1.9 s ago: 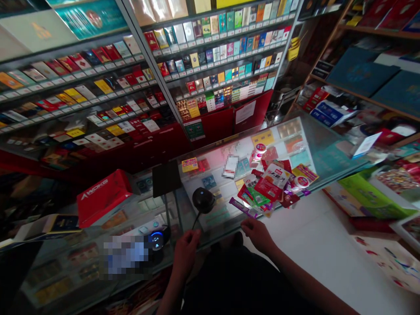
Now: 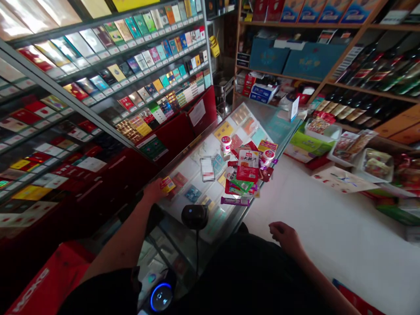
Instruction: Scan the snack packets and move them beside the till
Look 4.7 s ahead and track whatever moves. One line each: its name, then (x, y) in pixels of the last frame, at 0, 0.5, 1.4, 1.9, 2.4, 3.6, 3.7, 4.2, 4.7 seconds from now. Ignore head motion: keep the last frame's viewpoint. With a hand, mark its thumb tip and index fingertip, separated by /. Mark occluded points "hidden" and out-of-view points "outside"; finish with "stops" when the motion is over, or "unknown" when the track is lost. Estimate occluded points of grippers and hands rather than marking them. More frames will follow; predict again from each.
yellow and pink snack packet: (167, 186) (189, 174) (235, 214) (235, 216) (235, 217) (222, 195) (215, 190) (198, 189) (186, 195)
left hand: (167, 194)/(162, 180) (190, 185)/(186, 165) (233, 224)/(228, 208) (228, 224)/(218, 212) (229, 224)/(227, 212) (214, 192)/(212, 188) (201, 186)/(202, 181) (185, 184)/(187, 181) (173, 189)/(177, 185)
right hand: (271, 227)/(269, 228) (274, 224)/(271, 224) (283, 222)/(279, 223) (264, 219)/(260, 218) (243, 212)/(240, 210) (230, 187)/(231, 184) (222, 181)/(224, 178) (208, 178)/(209, 176) (199, 183)/(199, 181)

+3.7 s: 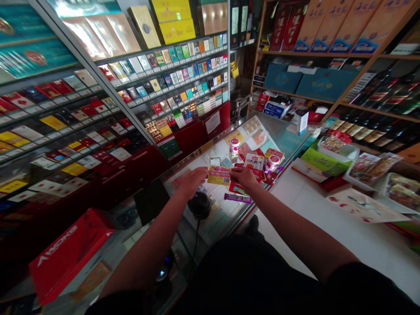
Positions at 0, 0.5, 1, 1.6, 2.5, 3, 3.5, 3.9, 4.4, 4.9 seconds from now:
yellow and pink snack packet: (219, 176) (206, 173) (197, 178) (195, 178) (148, 184) (147, 187) stops
red and white snack packet: (253, 164) (253, 164) (253, 164) (253, 164) (253, 164) (253, 164) (253, 164) (253, 166) (245, 171) (235, 178)
left hand: (209, 171)/(209, 170) (195, 169)/(197, 169) (185, 173)/(188, 172) (184, 177)/(185, 174) (143, 186)/(138, 187) unknown
right hand: (227, 173)/(229, 172) (215, 170)/(216, 169) (206, 175)/(207, 173) (204, 175)/(204, 174) (205, 174)/(206, 173) (216, 192)/(217, 191) (233, 186)/(235, 190) (253, 173)/(253, 180) unknown

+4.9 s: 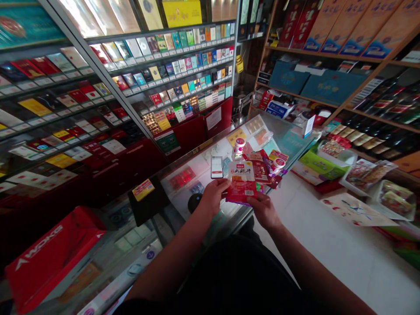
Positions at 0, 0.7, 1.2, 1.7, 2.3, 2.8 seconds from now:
red and white snack packet: (241, 181) (227, 170) (211, 164) (204, 169) (200, 173) (196, 171)
left hand: (232, 182)/(229, 183) (219, 174)/(213, 171) (201, 168)/(197, 164) (195, 173)/(191, 167) (192, 176)/(188, 171) (190, 177)/(188, 175)
right hand: (247, 196)/(242, 196) (237, 177)/(239, 178) (220, 171)/(222, 170) (213, 176)/(214, 171) (210, 179)/(210, 176) (207, 174)/(207, 170)

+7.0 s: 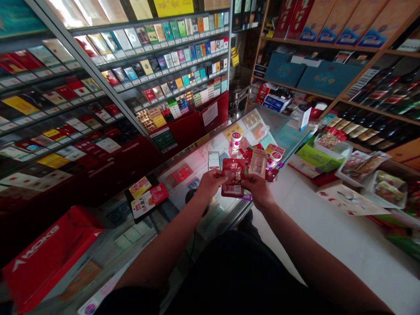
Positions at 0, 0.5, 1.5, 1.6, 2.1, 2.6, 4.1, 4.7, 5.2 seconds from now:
dark red snack packet: (233, 177) (212, 167) (196, 173) (196, 174) (194, 172) (178, 174) (156, 217) stops
left hand: (230, 178)/(226, 177) (203, 168)/(201, 163) (187, 176)/(186, 169) (187, 177)/(186, 170) (187, 176)/(185, 172) (174, 182)/(170, 182) (160, 218)/(155, 222) (164, 214)/(159, 216) (165, 203)/(161, 205)
right hand: (240, 181)/(242, 178) (217, 171)/(221, 166) (205, 177)/(203, 174) (206, 178)/(203, 175) (203, 174)/(202, 170) (198, 170)/(199, 168) (201, 174)/(202, 173) (211, 176)/(211, 175) (252, 177)/(252, 177)

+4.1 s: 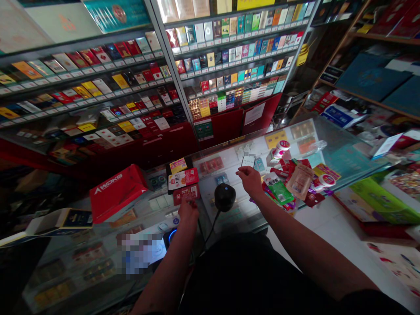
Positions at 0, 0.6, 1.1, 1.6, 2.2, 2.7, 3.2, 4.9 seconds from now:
beige snack packet: (299, 181) (299, 181) (303, 180) (304, 177) (302, 183) (300, 196) (301, 192) (239, 157)
left hand: (190, 196)/(186, 198) (195, 195)/(190, 195) (202, 186)/(198, 187) (244, 185)/(241, 187) (286, 198)/(279, 198) (301, 201)/(293, 199) (295, 198)/(291, 196) (231, 165)/(230, 158)
right hand: (238, 171)/(238, 171) (246, 177)/(247, 176) (291, 192)/(290, 193) (305, 191)/(309, 195) (305, 198)/(309, 198) (310, 218)/(305, 217) (307, 204)/(305, 204) (245, 170)/(245, 165)

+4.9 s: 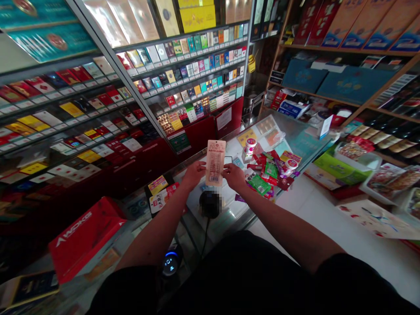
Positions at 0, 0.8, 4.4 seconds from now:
beige snack packet: (215, 163) (213, 167) (174, 191)
right hand: (223, 173)/(222, 168) (223, 176)/(221, 173) (266, 185)/(265, 184)

